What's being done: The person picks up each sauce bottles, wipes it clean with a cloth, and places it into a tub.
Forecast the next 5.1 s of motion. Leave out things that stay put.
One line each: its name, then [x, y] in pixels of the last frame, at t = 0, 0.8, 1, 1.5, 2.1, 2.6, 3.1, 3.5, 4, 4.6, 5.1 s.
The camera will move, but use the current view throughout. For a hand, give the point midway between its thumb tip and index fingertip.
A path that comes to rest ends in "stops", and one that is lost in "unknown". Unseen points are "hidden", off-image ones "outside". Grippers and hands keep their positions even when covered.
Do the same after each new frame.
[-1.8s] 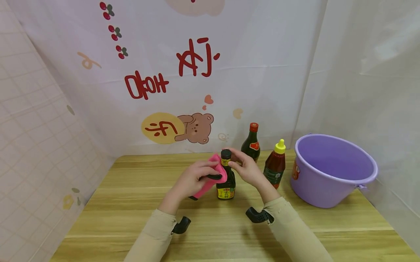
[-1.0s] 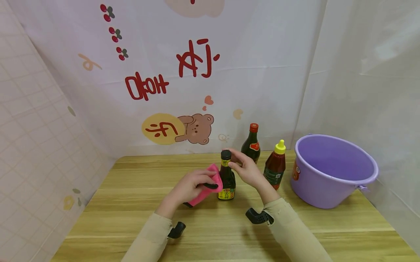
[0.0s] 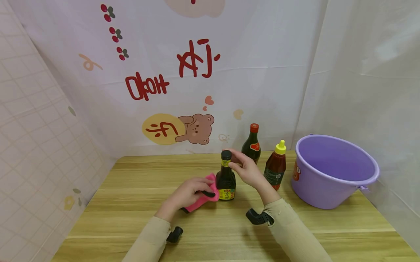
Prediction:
pink cloth: [203, 195] [202, 196] [198, 191] [203, 174] [211, 172] [211, 177] [209, 181] [207, 186] [205, 189] [203, 193] [203, 197]
left hand: [208, 195] [206, 195] [202, 188] [206, 172] [214, 170] [215, 175] [214, 181] [212, 184] [210, 188] [209, 193] [210, 197]

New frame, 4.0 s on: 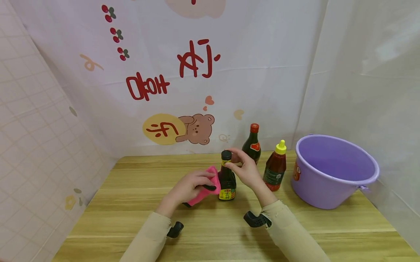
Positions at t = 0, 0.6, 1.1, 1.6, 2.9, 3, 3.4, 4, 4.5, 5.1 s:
pink cloth: [205, 189] [204, 192] [204, 197] [204, 197] [198, 193] [198, 193] [201, 181] [210, 173] [210, 178] [207, 185]
left hand: [210, 188] [209, 193] [210, 196] [212, 198] [202, 192] [202, 190] [205, 180] [213, 171] [214, 176] [212, 184]

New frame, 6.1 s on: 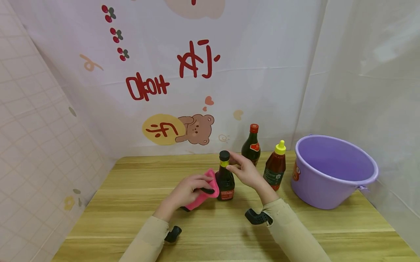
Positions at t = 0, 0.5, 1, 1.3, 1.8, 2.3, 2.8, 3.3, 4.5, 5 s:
pink cloth: [203, 192] [203, 196] [203, 198] [202, 195] [200, 172] [209, 173] [210, 177] [209, 182] [204, 190] [203, 195]
left hand: [206, 192] [207, 195] [208, 196] [206, 194] [205, 171] [213, 172] [215, 176] [214, 182] [208, 190] [209, 196]

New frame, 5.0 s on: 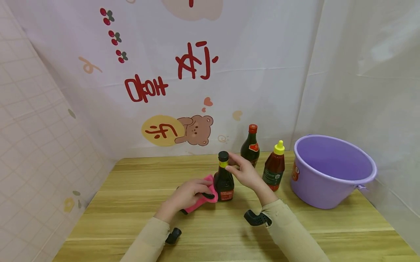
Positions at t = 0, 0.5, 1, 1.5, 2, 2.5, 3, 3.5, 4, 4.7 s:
pink cloth: [203, 196] [203, 198] [202, 199] [198, 198] [193, 197] [190, 196] [190, 196] [192, 196] [195, 196] [199, 196]
dark sauce bottle with black cap: [224, 180] [224, 180] [224, 180] [224, 181] [224, 180] [223, 181] [224, 180] [224, 180] [226, 182] [238, 179]
left hand: [208, 196] [208, 198] [209, 199] [204, 198] [198, 196] [194, 196] [194, 196] [197, 196] [199, 196] [203, 196]
right hand: [225, 161] [225, 161] [225, 161] [224, 159] [223, 158] [222, 160] [222, 159] [222, 158] [226, 159] [239, 155]

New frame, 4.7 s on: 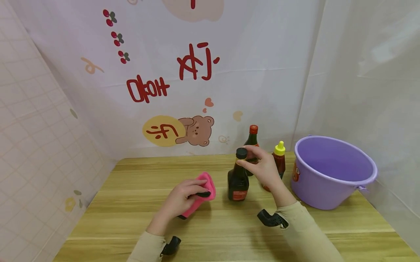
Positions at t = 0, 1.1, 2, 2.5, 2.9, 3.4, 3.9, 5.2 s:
pink cloth: [200, 196] [214, 198] [223, 201] [226, 202] [228, 203] stops
dark sauce bottle with black cap: [239, 179] [289, 150] [359, 134] [354, 154] [348, 163] [345, 168] [344, 169] [342, 170]
left hand: [203, 196] [219, 198] [228, 201] [231, 203] [232, 204] [232, 204] [233, 204] [235, 206]
right hand: [240, 155] [306, 117] [383, 96] [372, 123] [362, 141] [358, 151] [355, 154] [351, 156]

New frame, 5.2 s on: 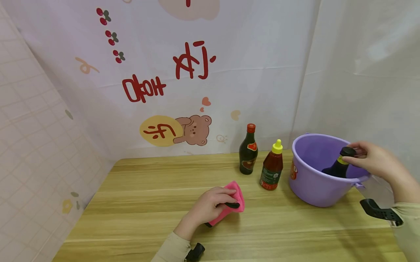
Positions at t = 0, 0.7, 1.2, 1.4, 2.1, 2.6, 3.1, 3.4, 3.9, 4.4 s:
pink cloth: [228, 205] [228, 204] [228, 203] [228, 203] [227, 202] [227, 202] [224, 199] [219, 195] [207, 188] [200, 184]
red sauce bottle with yellow cap: [272, 167] [272, 167] [272, 167] [272, 167] [272, 167] [272, 167] [269, 169] [263, 168] [243, 171] [228, 177]
left hand: [233, 205] [232, 204] [232, 203] [232, 202] [230, 202] [230, 201] [227, 199] [223, 195] [212, 186] [205, 183]
right hand: [349, 153] [337, 143] [310, 145] [300, 146] [277, 147] [277, 150] [274, 153] [266, 151] [245, 154] [227, 160]

